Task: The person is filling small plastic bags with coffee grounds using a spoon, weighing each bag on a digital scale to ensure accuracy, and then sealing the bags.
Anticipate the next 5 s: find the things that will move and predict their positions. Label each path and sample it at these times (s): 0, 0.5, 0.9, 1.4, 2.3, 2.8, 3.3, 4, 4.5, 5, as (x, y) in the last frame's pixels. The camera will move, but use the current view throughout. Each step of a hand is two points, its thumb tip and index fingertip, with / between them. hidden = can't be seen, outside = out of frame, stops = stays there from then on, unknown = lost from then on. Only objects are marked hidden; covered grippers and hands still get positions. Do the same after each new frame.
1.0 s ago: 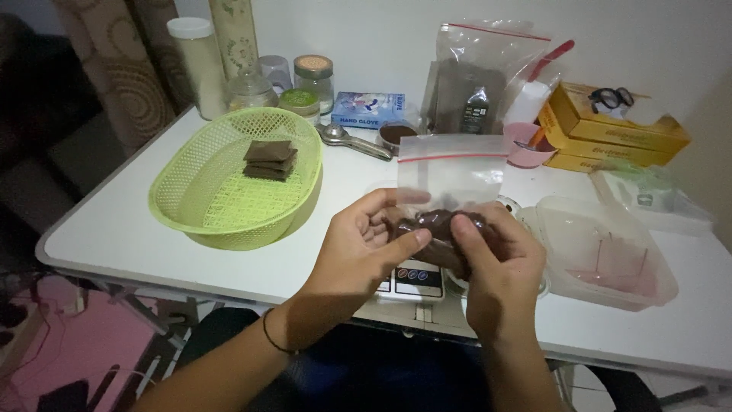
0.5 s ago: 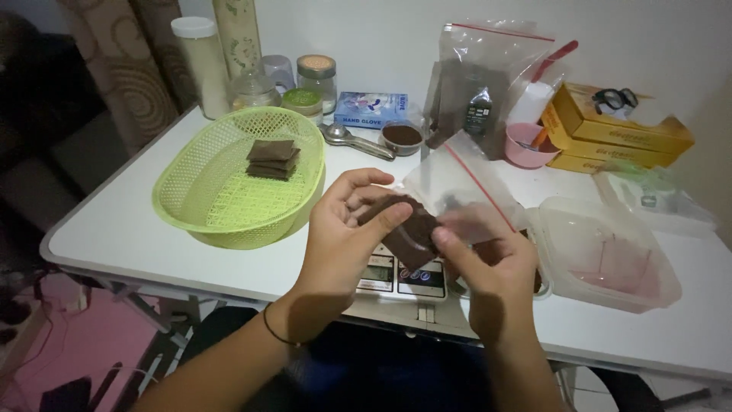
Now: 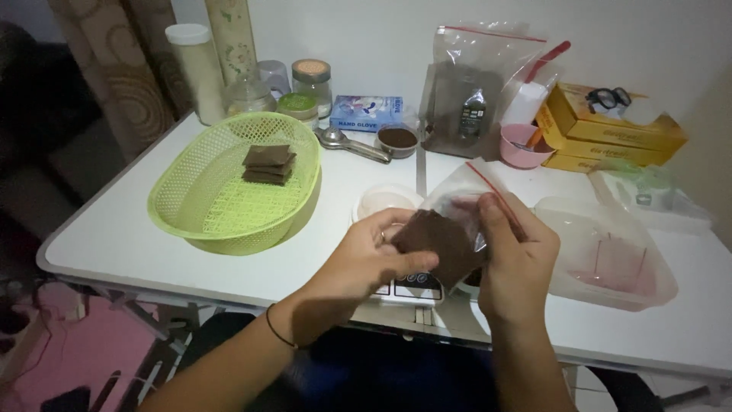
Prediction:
small clear zip bag of coffee grounds: (451, 232) (426, 182) (421, 194) (409, 194) (412, 191) (418, 191) (427, 218) (422, 230) (419, 238) (436, 225)
left hand: (440, 265)/(428, 224) (421, 232)/(408, 199) (426, 239)/(423, 217) (428, 235)/(426, 225) (424, 236)/(424, 212) (421, 236)/(416, 196) (423, 251)/(420, 227) (403, 218)/(414, 200) (373, 218)/(405, 217) (420, 234)/(419, 207)
right hand: (478, 195)/(462, 195) (424, 230)/(424, 216) (430, 238)/(437, 228) (445, 223)/(447, 212) (448, 222)/(452, 223) (437, 226)/(436, 202) (428, 230)/(429, 212) (441, 224)/(443, 199) (465, 252)/(442, 229) (440, 240)/(448, 206)

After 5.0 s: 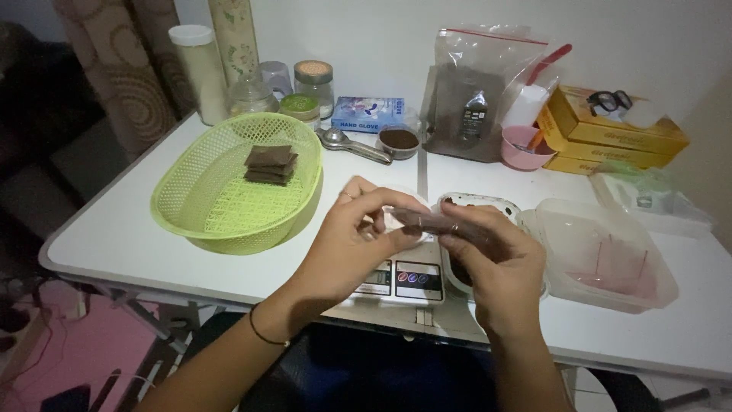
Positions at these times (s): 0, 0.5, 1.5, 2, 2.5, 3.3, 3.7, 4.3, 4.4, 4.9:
small clear zip bag of coffee grounds: (437, 225) (433, 240) (472, 219) (476, 230) (467, 235) (470, 243) (474, 243) (472, 239) (472, 237) (471, 231)
left hand: (421, 234)/(420, 207) (405, 206)/(430, 216) (469, 172)/(461, 215) (449, 195)/(454, 235) (421, 197)/(434, 244) (438, 224)/(475, 198) (450, 227)/(498, 202) (478, 223)/(473, 227) (469, 218)/(473, 215) (444, 199)/(433, 254)
right hand: (441, 240)/(448, 206) (441, 230)/(447, 214) (514, 183)/(471, 214) (513, 199)/(499, 220) (528, 196)/(491, 225) (530, 211)/(496, 238) (535, 211)/(507, 243) (496, 214)/(484, 230) (498, 218)/(496, 237) (506, 218)/(491, 242)

